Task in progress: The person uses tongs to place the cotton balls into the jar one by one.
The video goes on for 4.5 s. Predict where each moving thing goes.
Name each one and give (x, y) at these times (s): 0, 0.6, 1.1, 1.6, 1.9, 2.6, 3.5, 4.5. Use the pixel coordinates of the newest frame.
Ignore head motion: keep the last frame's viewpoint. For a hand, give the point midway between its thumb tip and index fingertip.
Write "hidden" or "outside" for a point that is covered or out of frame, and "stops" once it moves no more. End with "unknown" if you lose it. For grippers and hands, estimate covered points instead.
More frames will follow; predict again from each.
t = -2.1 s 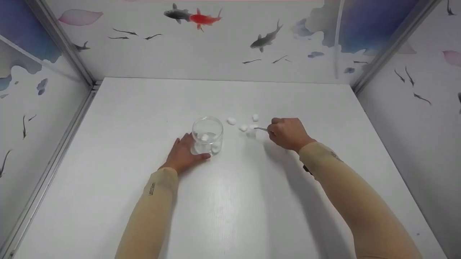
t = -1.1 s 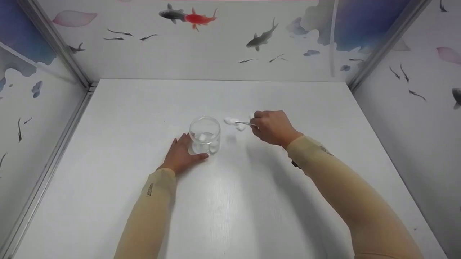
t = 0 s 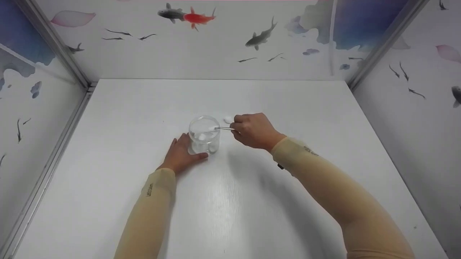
metal tweezers: (225, 128) (246, 122) (259, 125) (253, 126) (251, 126) (249, 128) (252, 128) (244, 128)
right hand: (237, 131) (257, 126) (268, 129) (263, 130) (260, 130) (260, 131) (263, 132) (254, 132)

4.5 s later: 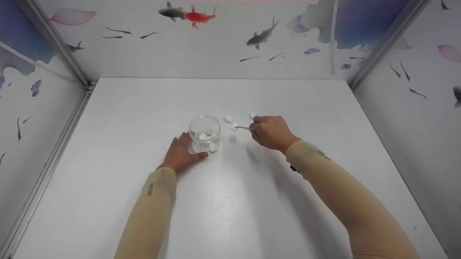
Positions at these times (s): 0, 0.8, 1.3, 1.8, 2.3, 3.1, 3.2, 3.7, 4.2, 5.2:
metal tweezers: (244, 127) (237, 122) (226, 127) (229, 127) (247, 128) (257, 128) (258, 127) (263, 121) (261, 118) (260, 117)
white cotton ball: (235, 126) (226, 122) (215, 125) hidden hidden hidden hidden hidden hidden hidden
right hand: (255, 131) (249, 125) (240, 130) (243, 131) (257, 131) (266, 131) (267, 130) (271, 125) (270, 122) (272, 119)

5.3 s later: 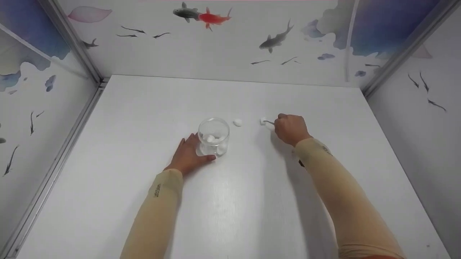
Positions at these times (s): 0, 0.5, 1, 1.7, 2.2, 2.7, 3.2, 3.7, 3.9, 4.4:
metal tweezers: (270, 122) (266, 127) (257, 129) (241, 128) (233, 131) (241, 129) (255, 130) (259, 131) (260, 130) (254, 127)
white cotton ball: (263, 120) (258, 124) (249, 125) (231, 124) (221, 134) stops
right hand: (282, 125) (276, 131) (269, 133) (254, 132) (247, 136) (255, 133) (265, 134) (268, 136) (269, 134) (264, 131)

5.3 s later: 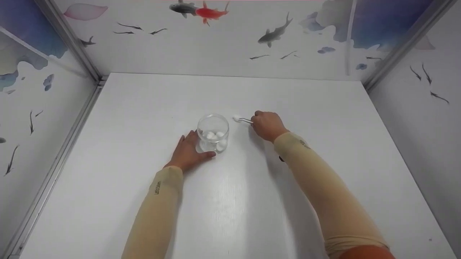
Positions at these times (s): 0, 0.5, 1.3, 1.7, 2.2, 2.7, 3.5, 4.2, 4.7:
metal tweezers: (246, 120) (247, 120) (257, 121) (255, 121) (246, 117) (232, 124) (233, 126) (259, 131) (258, 137)
white cotton ball: (237, 118) (237, 118) (248, 120) (244, 121) (233, 117) (219, 124) (209, 146) stops
right hand: (257, 124) (259, 122) (268, 125) (267, 125) (258, 121) (245, 126) (247, 129) (269, 136) (269, 142)

